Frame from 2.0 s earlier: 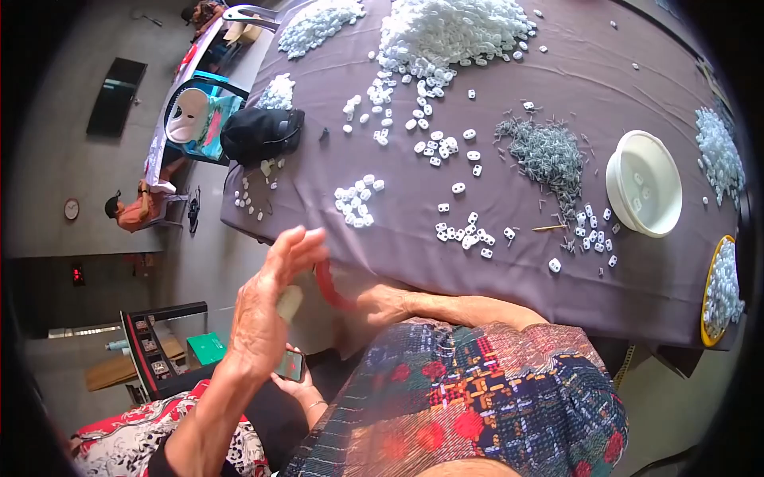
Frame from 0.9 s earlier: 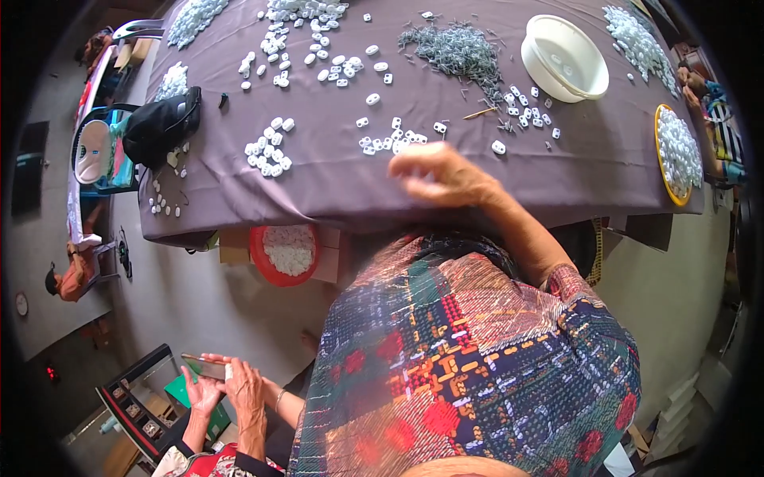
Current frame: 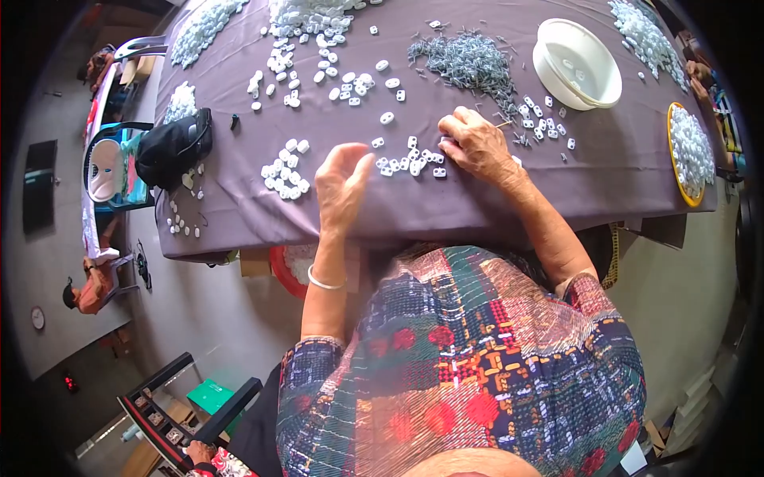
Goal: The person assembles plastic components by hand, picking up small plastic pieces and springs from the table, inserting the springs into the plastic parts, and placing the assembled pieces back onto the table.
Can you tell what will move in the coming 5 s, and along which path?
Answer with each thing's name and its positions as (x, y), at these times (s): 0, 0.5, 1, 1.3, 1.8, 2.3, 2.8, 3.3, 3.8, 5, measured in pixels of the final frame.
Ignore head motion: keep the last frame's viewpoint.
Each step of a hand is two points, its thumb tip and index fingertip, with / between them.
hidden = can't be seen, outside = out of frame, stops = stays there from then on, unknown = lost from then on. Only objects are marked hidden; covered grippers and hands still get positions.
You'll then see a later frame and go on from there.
white oval plastic shell: (387, 118) (386, 116) (374, 159) (384, 161) (362, 136) (365, 131) stops
white two-hole plastic insert: (377, 142) (377, 142) (377, 142) (377, 142) (377, 142) (377, 142) (378, 142) (406, 150) (428, 173) (433, 169)
left hand: (370, 156)/(364, 150) (387, 121)/(381, 116) (373, 164)/(366, 154) (383, 170)/(376, 161) (361, 140)/(355, 134) (373, 149)/(364, 144) (373, 143)/(369, 141) (397, 152)/(396, 149) (419, 170)/(418, 167) (420, 180)/(413, 161)
right hand: (443, 143)/(444, 131) (470, 123)/(470, 114) (460, 133)/(464, 128) (457, 137)/(461, 134) (452, 144)/(446, 135) (459, 151)/(452, 139) (442, 128)/(440, 119) (413, 155)/(408, 148) (435, 182)/(432, 180) (440, 169)/(436, 169)

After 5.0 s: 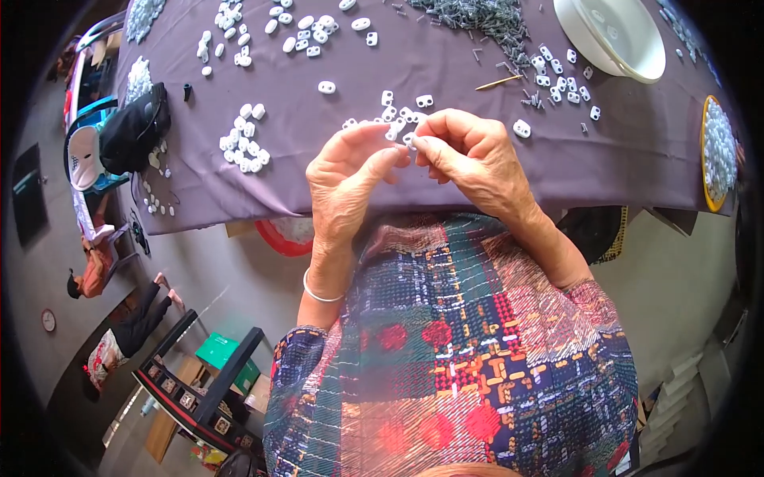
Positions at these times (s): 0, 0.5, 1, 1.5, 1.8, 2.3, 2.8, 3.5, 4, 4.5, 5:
white oval plastic shell: (327, 87) (327, 87) (327, 87) (327, 87) (327, 87) (327, 87) (327, 87) (323, 112) (344, 135) (363, 157) (368, 156)
white two-hole plastic insert: (409, 140) (403, 151) (400, 159) (396, 157) (397, 146) (397, 143) (406, 142) (412, 134) (411, 133) (411, 135) (405, 142)
left hand: (394, 152)/(385, 126) (395, 166)/(383, 140) (393, 170)/(383, 147) (387, 166)/(382, 147) (381, 157)/(387, 148) (389, 151)/(395, 148) (374, 146)/(368, 132) (321, 118)/(320, 112) (351, 166)/(356, 158) (367, 163)/(355, 154) (360, 160)/(361, 148)
right hand: (419, 139)/(414, 136) (410, 152)/(408, 149) (407, 159)/(406, 158) (400, 159)/(398, 162) (400, 143)/(400, 147) (402, 144)/(401, 146) (412, 142)/(412, 145) (416, 136)/(413, 138) (417, 136)/(414, 136) (417, 137)/(414, 137) (411, 140)/(408, 143)

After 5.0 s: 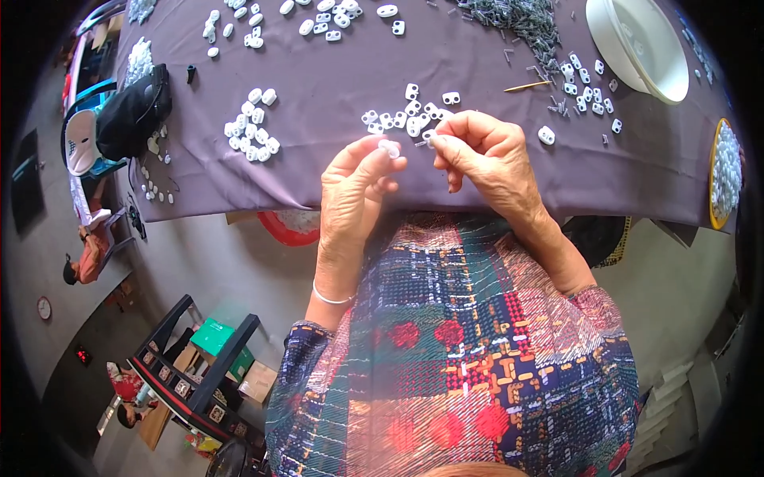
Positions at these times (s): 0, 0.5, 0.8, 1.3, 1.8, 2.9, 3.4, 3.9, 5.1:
white oval plastic shell: (389, 149) (397, 159) (400, 160) (403, 163) (402, 163) (401, 154) (410, 165) (407, 167) (303, 110)
white two-hole plastic insert: (430, 137) (415, 145) (415, 148) (411, 156) (408, 160) hidden hidden hidden hidden
left hand: (378, 153)/(379, 139) (385, 164)/(386, 151) (389, 165)/(389, 152) (396, 164)/(400, 156) (396, 165)/(398, 156) (384, 154)/(391, 146) (392, 160)/(401, 157) (394, 162)/(401, 159) (387, 136)/(391, 128)
right hand: (437, 137)/(433, 138) (422, 145)/(423, 150) (422, 148)/(424, 151) (418, 154)/(419, 159) (417, 156)/(415, 161) (406, 169)/(412, 135) (415, 173)/(429, 167) (414, 174)/(423, 168) (420, 131)/(419, 120)

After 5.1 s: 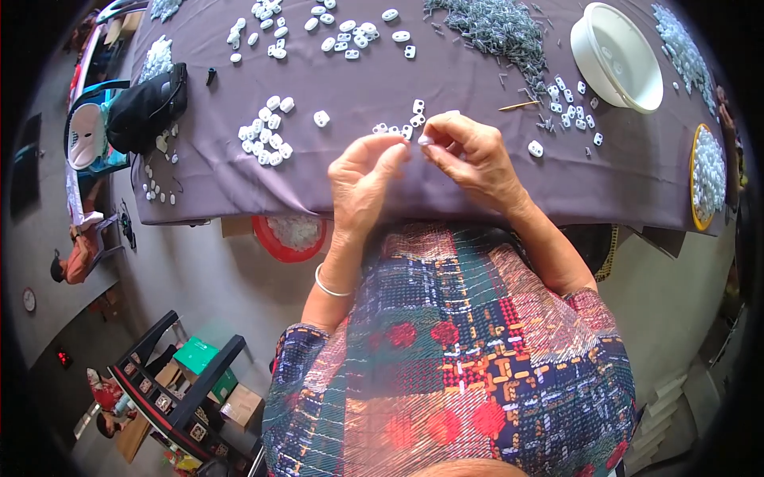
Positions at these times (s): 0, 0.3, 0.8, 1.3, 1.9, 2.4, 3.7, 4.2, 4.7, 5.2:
white oval plastic shell: (425, 140) (422, 151) (400, 162) (396, 158) (396, 160) (409, 161) (416, 144) stops
white two-hole plastic insert: (381, 129) (381, 129) (381, 129) (381, 129) (381, 129) (381, 129) (397, 150) (423, 163) (417, 164) (410, 165)
left hand: (396, 148)/(398, 141) (403, 160)/(409, 150) (393, 164)/(395, 158) (385, 161)/(391, 155) (398, 168)/(396, 158) (407, 170)/(403, 158) (385, 150)/(386, 143) (409, 160)/(412, 152) (420, 194)/(426, 209) (405, 167)/(408, 163)
right hand: (425, 144)/(425, 134) (429, 152)/(423, 147) (435, 163)/(433, 153) (486, 129)/(489, 120) (481, 136)/(486, 133) (480, 132)/(482, 128) (472, 130)/(474, 122) (431, 166)/(429, 161) (445, 199)/(440, 185) (472, 130)/(475, 127)

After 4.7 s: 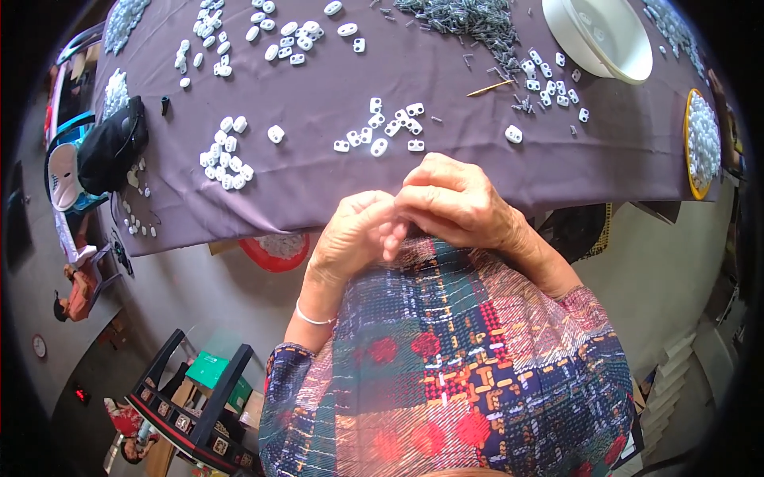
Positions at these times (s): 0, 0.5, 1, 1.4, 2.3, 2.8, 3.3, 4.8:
white two-hole plastic insert: (382, 168) (375, 169) (378, 162) (378, 164) (412, 180) (448, 135) (446, 135) (404, 153)
small metal spring: (437, 119) (427, 126) (418, 132) (412, 137) (427, 142) (427, 142) hidden (392, 156)
left hand: (388, 201)/(397, 216) (368, 173)/(373, 167) (369, 167)/(374, 162) (371, 168)/(375, 160) (402, 182)/(398, 173) (408, 154)/(402, 143) (411, 138)/(408, 130) (391, 163)/(380, 151)
right hand: (415, 203)/(406, 192) (441, 121)/(443, 116) (424, 146)/(422, 138) (425, 135)/(418, 126) (422, 183)/(419, 176) (453, 140)/(455, 137) (453, 138)/(455, 135) (410, 153)/(407, 155)

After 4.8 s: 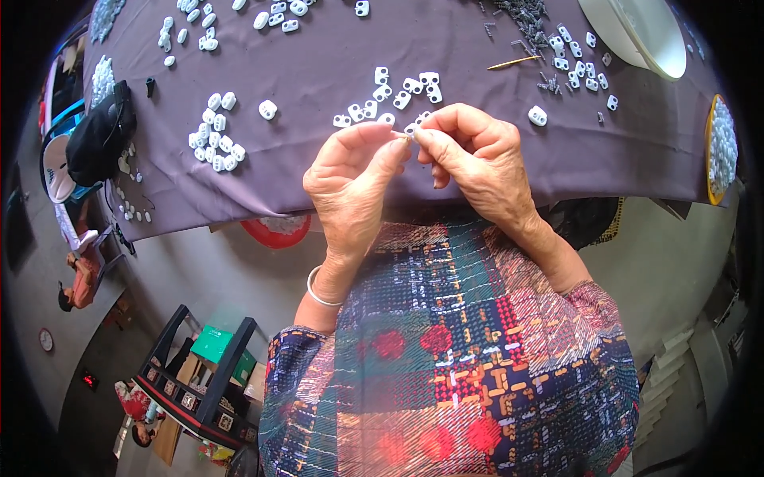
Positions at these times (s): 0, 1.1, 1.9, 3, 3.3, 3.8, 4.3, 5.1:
white two-hole plastic insert: (413, 131) (411, 132) (410, 131) (408, 122) (417, 120) (417, 123) (432, 105) (429, 109)
left hand: (398, 142)/(385, 128) (395, 143)/(396, 132) (400, 138)/(403, 135) (400, 136)/(400, 126) (407, 131)/(410, 126) (407, 132)/(410, 133) (300, 140)/(290, 136) (382, 134)/(371, 129)
right hand: (421, 132)/(416, 133) (419, 131)/(416, 135) (419, 132)/(415, 133) (417, 123)/(412, 128) (425, 122)/(419, 127) (424, 125)/(420, 127) (439, 109)/(431, 110) (437, 114)/(428, 115)

